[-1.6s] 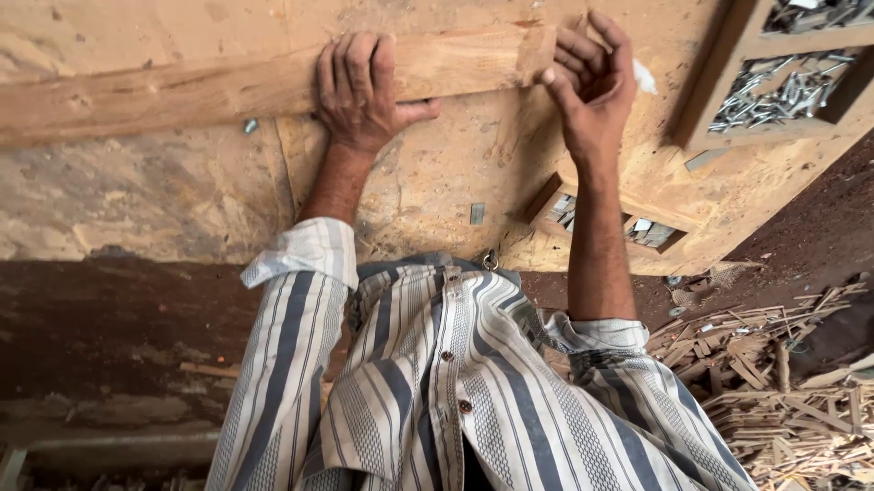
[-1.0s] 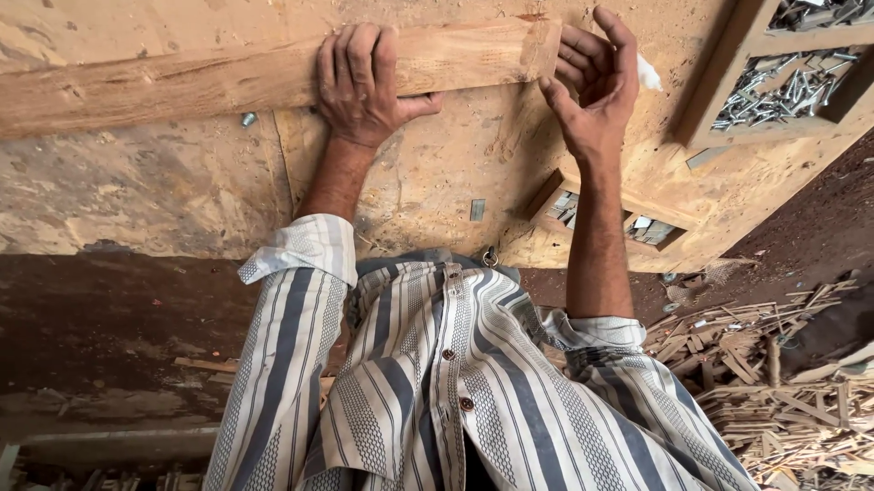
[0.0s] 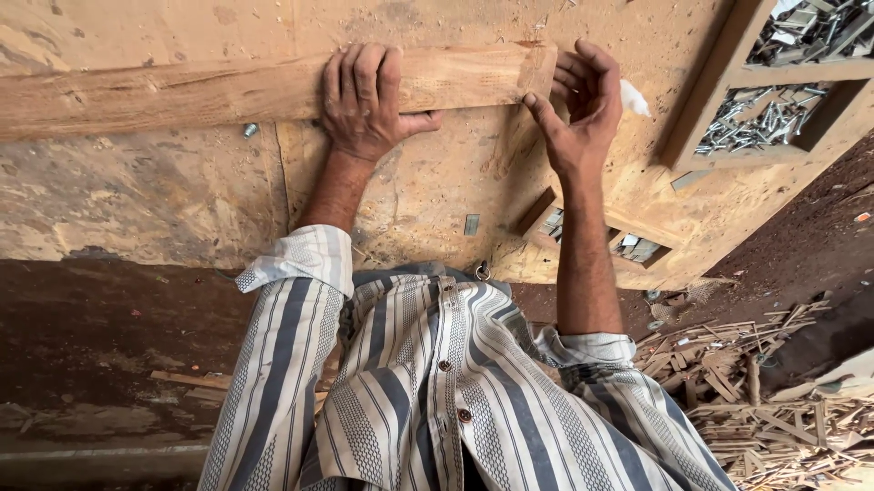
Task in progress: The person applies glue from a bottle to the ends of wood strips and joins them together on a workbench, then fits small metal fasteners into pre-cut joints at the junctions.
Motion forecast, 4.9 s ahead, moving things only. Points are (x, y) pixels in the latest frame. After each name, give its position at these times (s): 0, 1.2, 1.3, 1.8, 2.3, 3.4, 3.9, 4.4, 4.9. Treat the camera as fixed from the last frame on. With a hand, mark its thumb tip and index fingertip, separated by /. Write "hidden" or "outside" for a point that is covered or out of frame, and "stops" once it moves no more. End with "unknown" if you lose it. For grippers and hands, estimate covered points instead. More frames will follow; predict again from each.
small white glue bottle: (634, 98) (634, 98) (634, 98) (634, 98) (634, 98) (634, 98) (634, 98) (634, 98) (648, 73)
left hand: (444, 115)/(393, 51) (443, 109)/(389, 47) (441, 103)/(388, 44) (443, 109)/(389, 39) (440, 90)/(386, 30) (444, 86)/(394, 28) (448, 87)/(392, 28) (455, 88)/(390, 28) (454, 88)/(396, 30)
right hand: (524, 95)/(578, 44) (524, 91)/(584, 32) (524, 92)/(583, 33) (526, 85)/(584, 31) (539, 76)/(581, 29) (551, 69)/(592, 23) (533, 70)/(586, 24) (567, 94)/(587, 80) (618, 54)/(634, 36)

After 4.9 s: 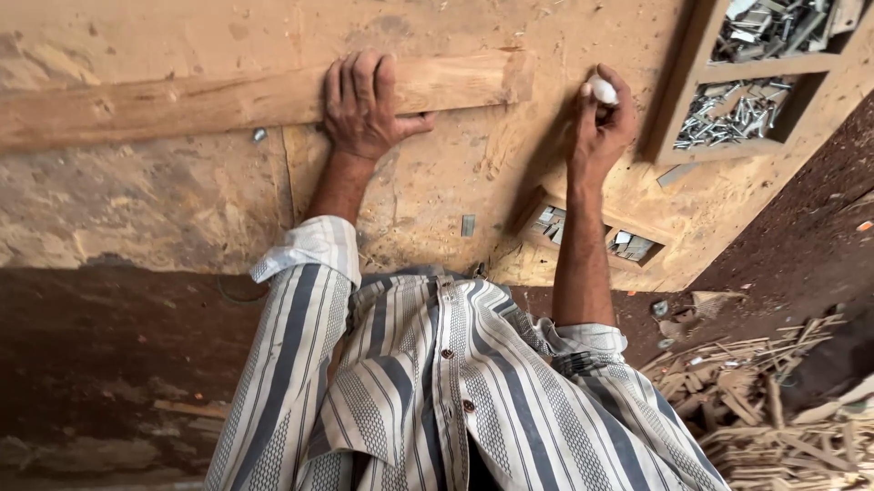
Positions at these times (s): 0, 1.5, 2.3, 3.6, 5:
small white glue bottle: (602, 91) (505, 86) (510, 82) (506, 85) (505, 107)
left hand: (439, 113)/(386, 60) (430, 133)/(395, 64) stops
right hand: (585, 85)/(599, 71) (540, 101)/(548, 94) (546, 99)/(553, 93) (541, 106)/(550, 99) (535, 131)/(546, 126)

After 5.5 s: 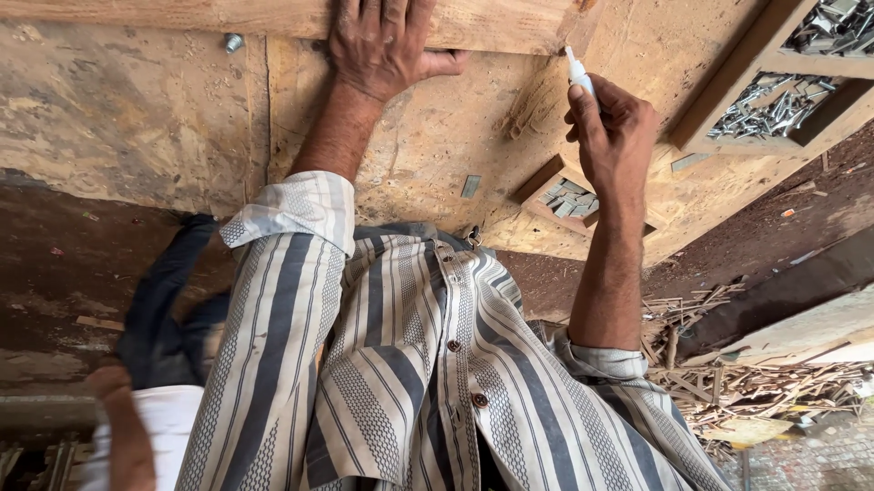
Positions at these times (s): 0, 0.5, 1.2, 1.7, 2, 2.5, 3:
small white glue bottle: (579, 76) (583, 72) (579, 75) (581, 77) (605, 79) outside (698, 26)
left hand: (445, 67)/outside (446, 65)/outside (442, 60)/outside (445, 63)/outside (452, 56)/outside (490, 5)/outside (370, 67)/(312, 24)
right hand: (577, 86)/(587, 77) (582, 84)/(588, 73) (579, 86)/(588, 76) (579, 88)/(589, 75) (589, 90)/(603, 70) outside (629, 51)/(722, 15)

